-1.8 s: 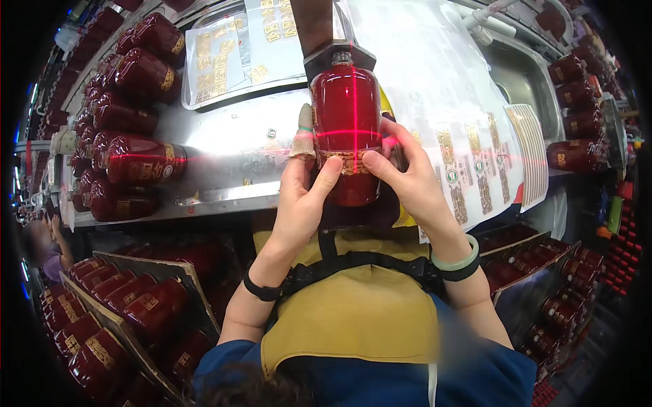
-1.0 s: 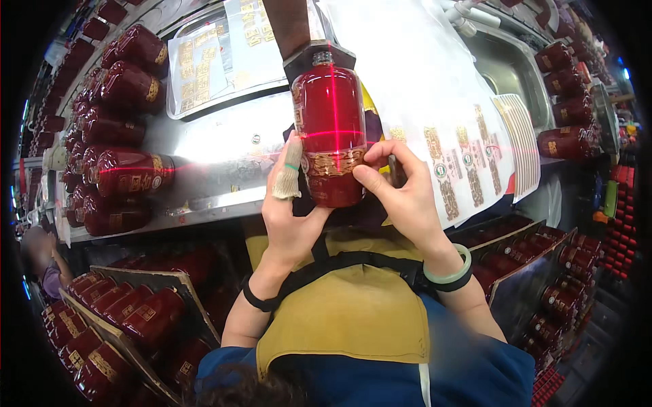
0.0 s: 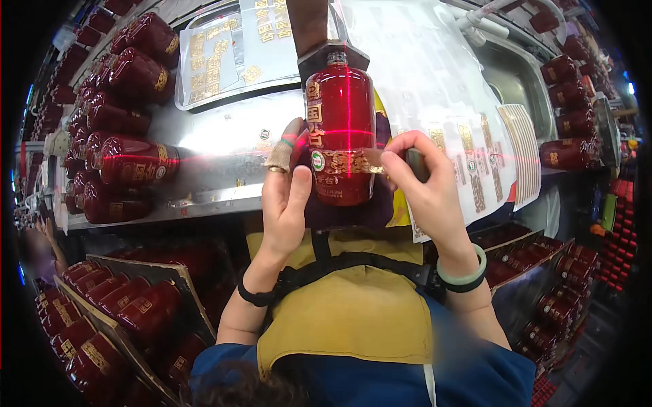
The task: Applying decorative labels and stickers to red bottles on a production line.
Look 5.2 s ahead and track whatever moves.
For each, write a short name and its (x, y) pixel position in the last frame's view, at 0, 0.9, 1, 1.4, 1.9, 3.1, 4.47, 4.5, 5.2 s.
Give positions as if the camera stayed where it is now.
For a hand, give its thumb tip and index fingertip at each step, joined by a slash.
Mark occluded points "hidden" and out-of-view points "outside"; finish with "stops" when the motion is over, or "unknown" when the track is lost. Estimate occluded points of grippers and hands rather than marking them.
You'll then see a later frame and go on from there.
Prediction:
dark green squeegee card: (416, 165) (418, 167) (415, 166) (404, 162) (411, 156) (395, 158) (343, 231) (342, 228) (412, 155)
left hand: (308, 167)/(294, 122) (339, 163)/(302, 114) (339, 163)/(303, 113) (331, 164)/(305, 115) (323, 163)/(304, 113) (331, 167)/(304, 119) (353, 215)/(304, 129) (352, 205)/(306, 129) (347, 189)/(307, 131)
right hand: (384, 155)/(385, 157) (385, 159)/(390, 143) (383, 160)/(389, 143) (371, 156)/(380, 138) (386, 146)/(398, 130) (351, 169)/(367, 122) (368, 226)/(356, 215) (369, 232)/(355, 221) (420, 150)/(422, 129)

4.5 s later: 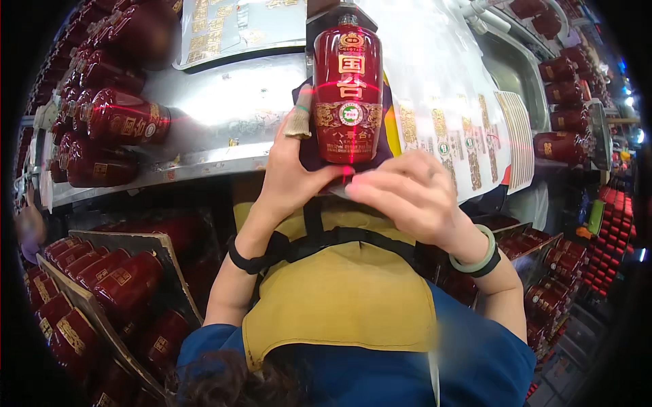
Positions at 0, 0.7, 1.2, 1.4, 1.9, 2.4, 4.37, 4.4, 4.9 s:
dark green squeegee card: (343, 187) (414, 123) (404, 128) (394, 130) (381, 132) hidden (355, 170) (351, 187) (409, 122)
gold patterned band decal: (348, 114) (347, 115) (351, 118) (353, 119) (347, 120) (363, 117) (345, 116) stops
left hand: (350, 171)/(308, 89) (347, 153)/(309, 91) (348, 125)/(307, 74) (344, 107)/(318, 70) (343, 152)/(329, 97) (357, 153)/(304, 81) (325, 156)/(329, 132) (324, 156)/(329, 133) (357, 151)/(367, 124)
right hand: (370, 194)/(358, 178) (423, 118)/(425, 98) (409, 122)/(409, 102) (400, 125)/(402, 104) (382, 129)/(388, 105) (358, 150)/(345, 140) (385, 164)/(379, 164) (378, 178)/(371, 181) (413, 119)/(425, 104)

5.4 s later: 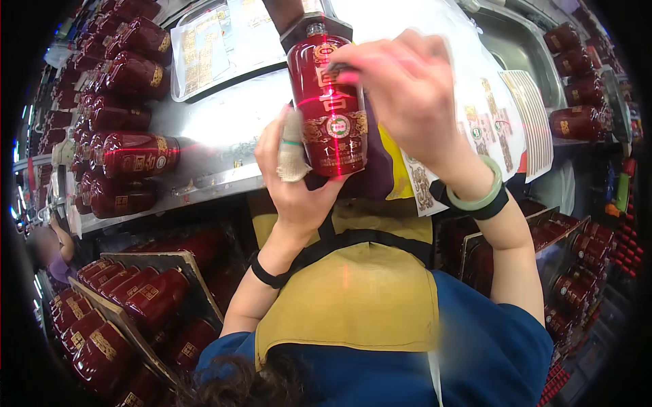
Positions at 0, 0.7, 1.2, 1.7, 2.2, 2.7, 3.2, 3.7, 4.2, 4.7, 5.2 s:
dark green squeegee card: (341, 71) (336, 168) (383, 70) (372, 86) (360, 104) (347, 124) (329, 205) (374, 93) (347, 171) (391, 146) (372, 164)
left hand: (348, 159)/(299, 109) (359, 157)/(290, 105) (356, 153)/(297, 104) (362, 154)/(305, 98) (350, 161)/(300, 101) (342, 163)/(294, 104) (332, 167)/(298, 109) (335, 156)/(347, 120) (344, 159)/(304, 99) (334, 162)/(312, 105) (331, 165)/(306, 110)
right hand: (359, 81)/(354, 68) (352, 141)/(337, 132) (390, 82)/(378, 70) (349, 141)/(331, 137) (368, 98)/(354, 79) (357, 125)/(347, 120) (345, 190)/(330, 191) (387, 106)/(387, 94) (366, 158)/(355, 160) (393, 130)/(394, 115) (374, 145)/(375, 134)

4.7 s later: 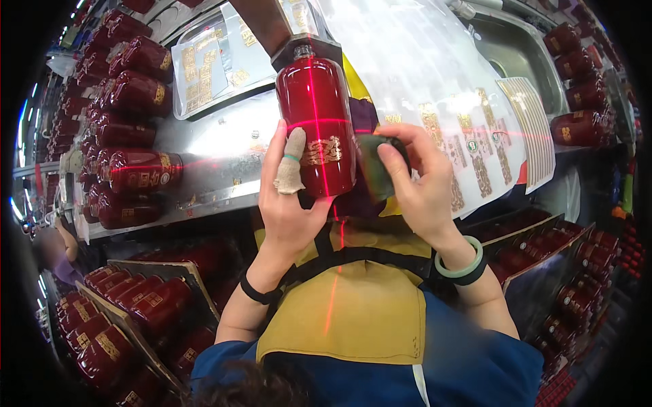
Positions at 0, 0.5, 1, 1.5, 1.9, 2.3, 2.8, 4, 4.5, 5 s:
dark green squeegee card: (380, 165) (362, 183) (362, 164) (376, 153) (315, 202) (318, 168) (332, 189) (314, 222) (390, 125) (430, 112)
left hand: (327, 180)/(301, 127) (324, 183)/(296, 132) (323, 186)/(308, 138) (328, 179)/(337, 136) (332, 177)/(281, 127) (326, 178)/(286, 129) (329, 177)/(281, 128) (334, 186)/(279, 127) (332, 184)/(293, 128) (332, 184)/(298, 129)
right hand: (382, 149)/(383, 133) (364, 165)/(365, 153) (348, 151)/(360, 134) (371, 138)/(380, 124) (347, 184)/(331, 182) (349, 164)/(333, 158) (354, 202)/(334, 202) (332, 189)/(315, 188) (390, 129)/(388, 112) (431, 115)/(444, 99)

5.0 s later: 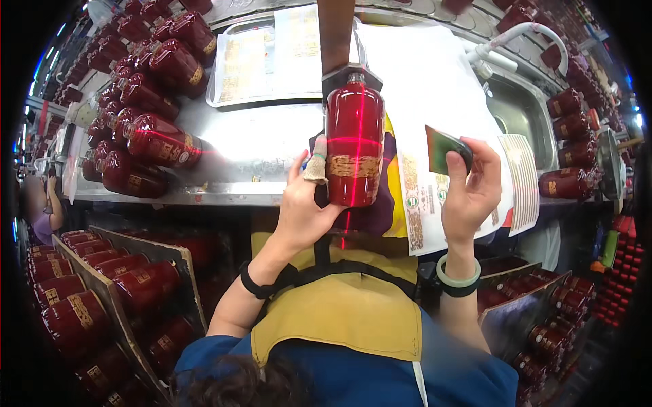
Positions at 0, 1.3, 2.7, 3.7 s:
dark green squeegee card: (446, 152) (368, 217) (400, 142) (399, 142)
left hand: (347, 200)/(330, 144) (275, 92)/(287, 70) (347, 124)/(328, 97) (348, 120)/(332, 96)
right hand: (447, 155)/(459, 144) (348, 217)/(337, 194) (365, 133)/(381, 104) (365, 137)/(379, 107)

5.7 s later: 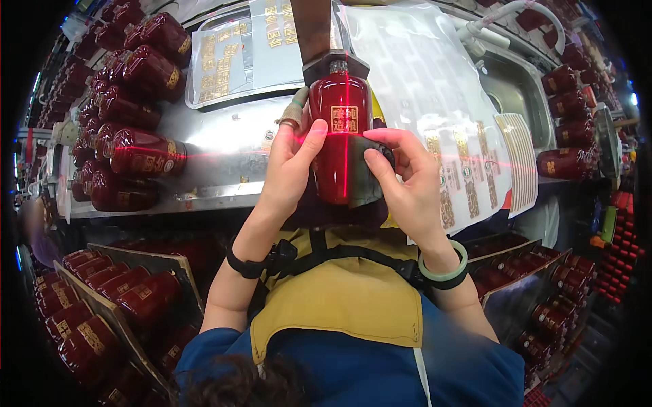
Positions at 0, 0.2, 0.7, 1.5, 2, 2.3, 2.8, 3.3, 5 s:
red glass bottle: (340, 134) (340, 136) (340, 136) (342, 136) (341, 135) (340, 136) (341, 135) (340, 136) (152, 204)
dark green squeegee card: (369, 171) (367, 171) (366, 170) (385, 127) (387, 128) (382, 114) (338, 170) (323, 116) (128, 147)
left hand: (322, 121)/(310, 90) (322, 121)/(310, 89) (317, 119)/(307, 91) (337, 120)/(315, 89) (336, 120)/(313, 89) (347, 126)/(314, 90) (338, 101)/(323, 76) (287, 84)/(318, 78) (173, 189)/(131, 203)
right hand: (371, 156)/(370, 138) (367, 156)/(369, 138) (368, 155)/(369, 139) (353, 124)/(365, 122) (355, 124)/(364, 120) (384, 109)/(378, 81) (371, 168)/(355, 165) (346, 122)/(336, 102) (124, 155)/(122, 137)

